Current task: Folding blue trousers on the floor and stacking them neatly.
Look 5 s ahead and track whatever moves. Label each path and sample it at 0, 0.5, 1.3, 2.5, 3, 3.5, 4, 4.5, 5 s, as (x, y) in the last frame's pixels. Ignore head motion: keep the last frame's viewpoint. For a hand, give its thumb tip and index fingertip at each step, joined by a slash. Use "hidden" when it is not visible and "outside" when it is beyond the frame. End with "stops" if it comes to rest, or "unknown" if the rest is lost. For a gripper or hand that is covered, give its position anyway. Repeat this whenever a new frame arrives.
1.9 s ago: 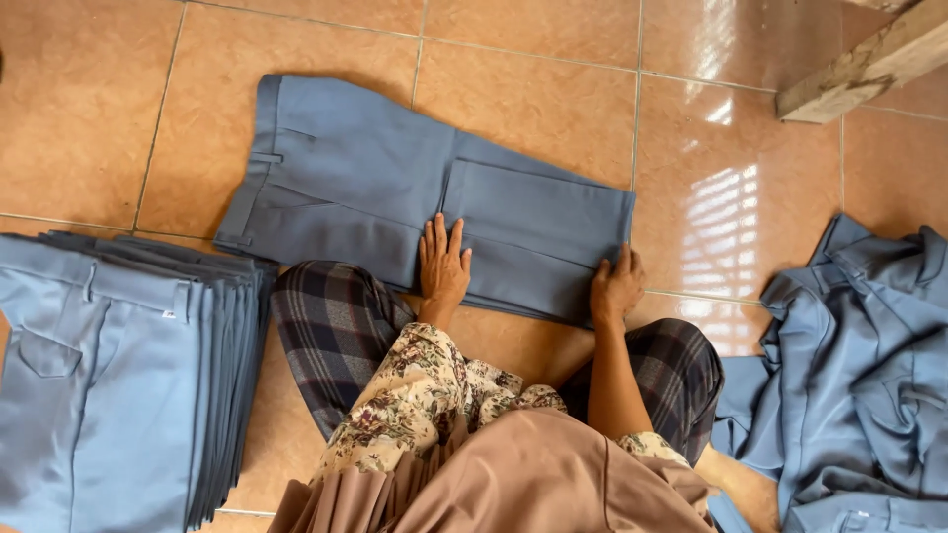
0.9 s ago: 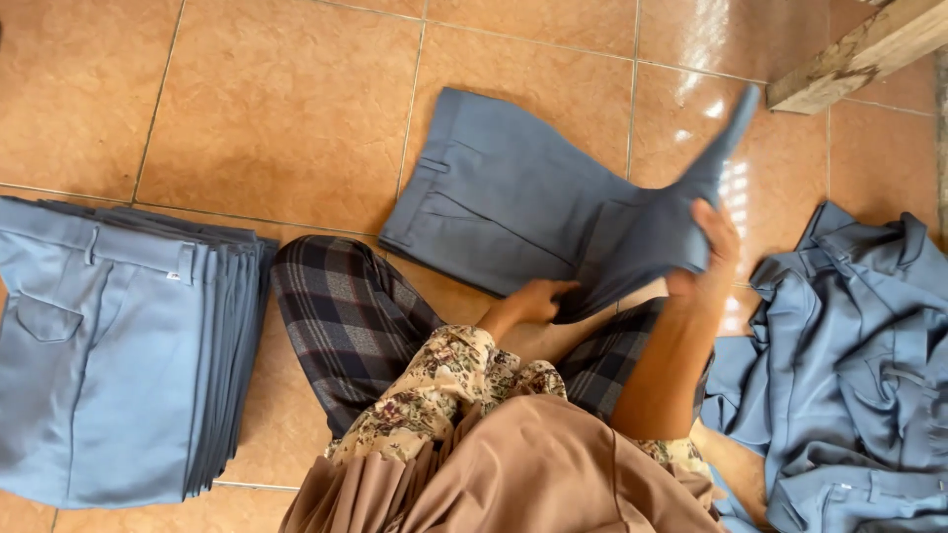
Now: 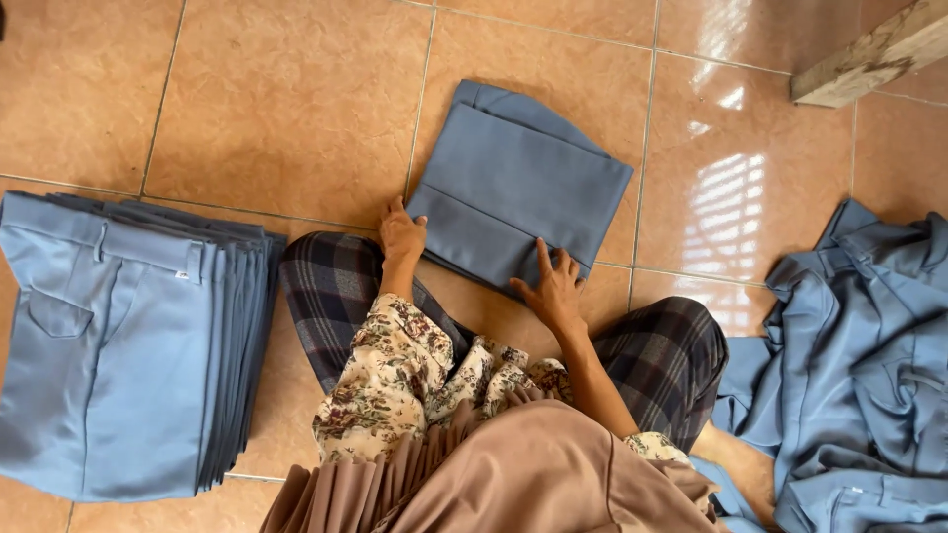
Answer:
blue trousers: (518, 190) (512, 197) (509, 194) (511, 249) (523, 246) (14, 369) (102, 405) (104, 410) (91, 398)
left hand: (423, 216)/(398, 196) (449, 236)/(438, 231) (535, 209)/(536, 217) (497, 325)/(481, 320) (428, 299)/(437, 280) outside (117, 512)/(83, 517) (125, 521)/outside (73, 451)/(13, 460)
right hand: (511, 282)/(539, 242) (524, 302)/(551, 242) (548, 268)/(549, 267) (605, 236)/(598, 245) (616, 188)/(610, 173) (104, 230)/(129, 183) (172, 351)/(184, 301) (180, 360)/(186, 311) (163, 379)/(119, 347)

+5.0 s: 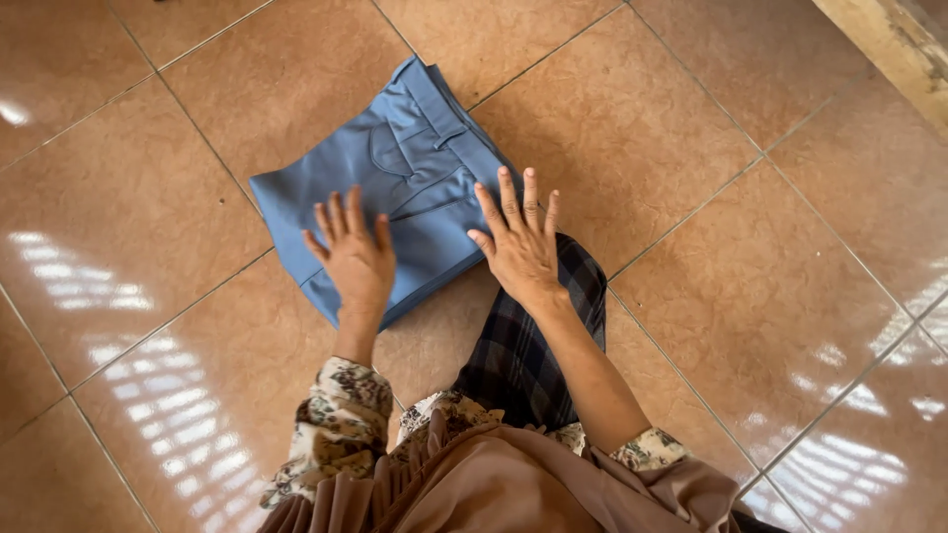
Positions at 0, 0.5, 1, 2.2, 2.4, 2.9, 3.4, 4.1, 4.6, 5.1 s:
left hand: (384, 217)/(356, 187) (451, 212)/(423, 180) (692, 248)/(698, 207) outside outside outside outside outside outside outside
right hand: (473, 230)/(479, 186) (495, 231)/(503, 187) (684, 270)/(729, 242) outside outside outside outside outside outside outside

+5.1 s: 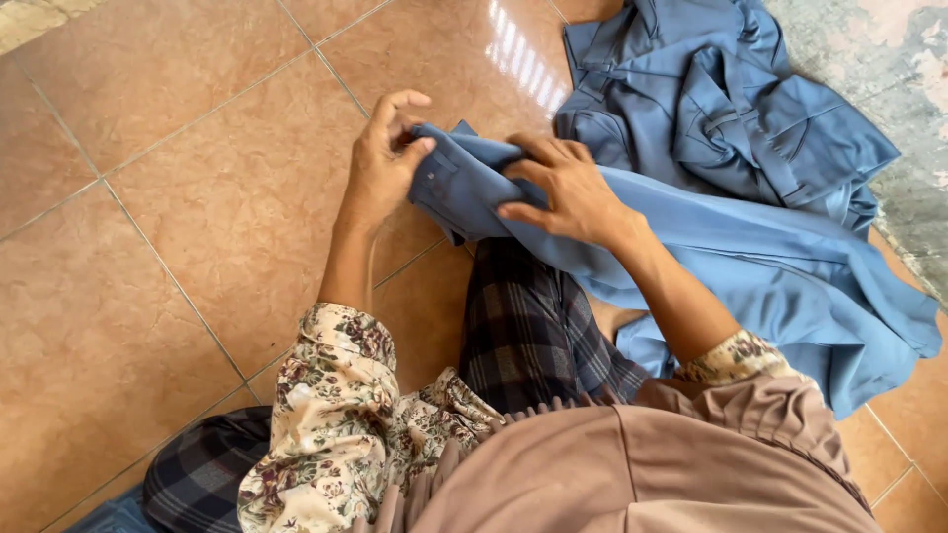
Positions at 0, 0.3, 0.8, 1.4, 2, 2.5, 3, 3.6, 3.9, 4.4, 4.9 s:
blue trousers: (689, 244) (659, 247) (633, 247) (599, 179) (391, 232) (279, 298) (252, 310) (185, 325) (80, 343) (208, 362) (221, 349)
left hand: (431, 145)/(423, 101) (389, 150)/(389, 113) (356, 144)/(354, 115) (350, 152)/(335, 99) (172, 384)/(170, 367) (89, 496)/(95, 489) (255, 325)/(270, 337) (11, 401)/(67, 363) outside (88, 493)/(93, 479) (285, 337)/(272, 323)
right hand: (494, 215)/(505, 176) (591, 262)/(602, 242) (575, 260)/(577, 248) (667, 97)/(679, 105) (423, 266)/(428, 271) (308, 346)/(313, 348) (297, 348)/(305, 346) (450, 247)/(454, 247) (406, 150)/(385, 141) (453, 307)/(423, 304) (431, 255)/(454, 235)

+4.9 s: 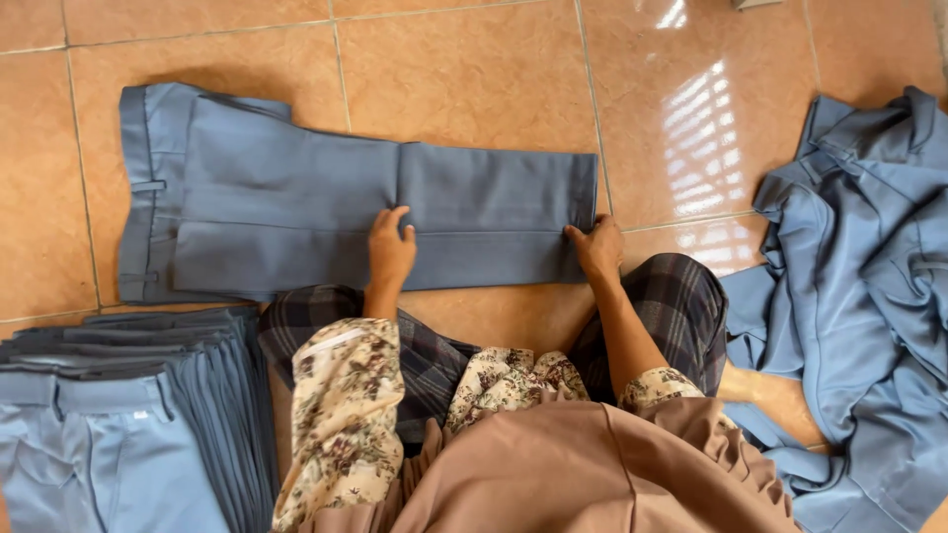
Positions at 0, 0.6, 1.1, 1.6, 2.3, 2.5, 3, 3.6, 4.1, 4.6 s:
blue trousers: (363, 207) (425, 205) (436, 206) (393, 205) (392, 207) (392, 207) (401, 206) (524, 223) (487, 221) (484, 220)
left hand: (411, 229)/(409, 210) (506, 230)/(503, 206) (607, 209)/(603, 195) (437, 219)/(426, 203) (455, 218)/(441, 192) (435, 213)/(423, 186) (451, 262)/(424, 237) (587, 280)/(579, 256) (423, 239)/(407, 243) (404, 264)/(373, 243)
right hand: (568, 228)/(595, 222) (710, 168)/(713, 151) (671, 151)/(684, 118) (524, 214)/(525, 194) (550, 206)/(565, 175) (586, 196)/(607, 171) (588, 225)/(611, 206) (662, 194)/(671, 153) (488, 261)/(486, 236) (538, 266)/(535, 241)

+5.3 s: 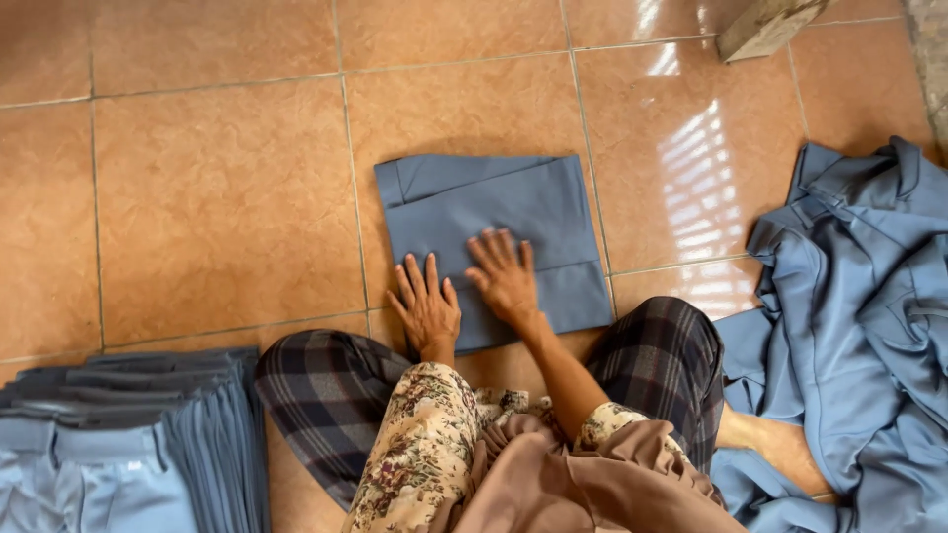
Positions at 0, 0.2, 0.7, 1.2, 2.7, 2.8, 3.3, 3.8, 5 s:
blue trousers: (496, 249) (496, 249) (496, 249) (496, 249) (509, 266) (508, 266) (435, 300) (498, 249) (479, 287)
left hand: (446, 283)/(430, 257) (444, 284)/(429, 255) (441, 279)/(428, 250) (440, 279)/(429, 250) (453, 310)/(416, 296) (458, 313)/(426, 301) (407, 340)/(383, 329) (476, 302)/(456, 287) (391, 398)/(384, 348)
right hand: (467, 273)/(470, 240) (556, 216)/(569, 190) (499, 208)/(497, 176) (523, 173)/(536, 166) (550, 359)/(550, 307) (550, 360)/(551, 307) (520, 373)/(503, 327) (512, 328)/(496, 336) (577, 225)/(569, 225)

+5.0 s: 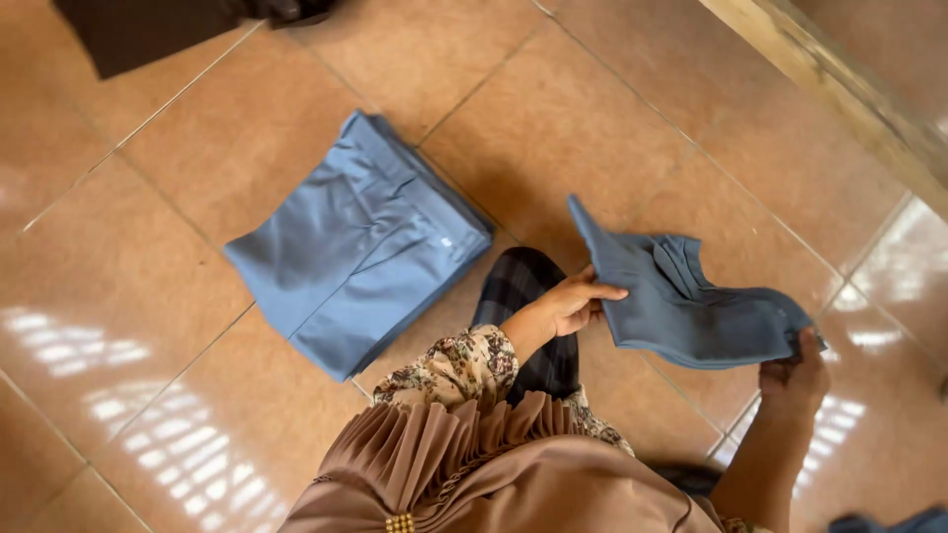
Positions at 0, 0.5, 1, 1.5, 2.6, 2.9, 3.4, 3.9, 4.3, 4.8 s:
blue trousers: (689, 303) (385, 183) (360, 247) (362, 257) (345, 234) (345, 234) (345, 234) (345, 234) hidden hidden
left hand: (618, 295)/(622, 268) (298, 297)/(273, 251) (291, 353)/(265, 327) (301, 364)/(272, 339) (380, 253)/(362, 224) (385, 243)/(367, 214) (591, 234)/(591, 200) (754, 370)/(770, 345) outside/(829, 524) outside
right hand: (812, 335)/(800, 330) (537, 152)/(544, 143) (439, 228)/(455, 207) (454, 256)/(469, 237) (402, 247)/(397, 211) (407, 241)/(404, 204) (599, 240)/(625, 213) (766, 380)/(798, 373) outside outside

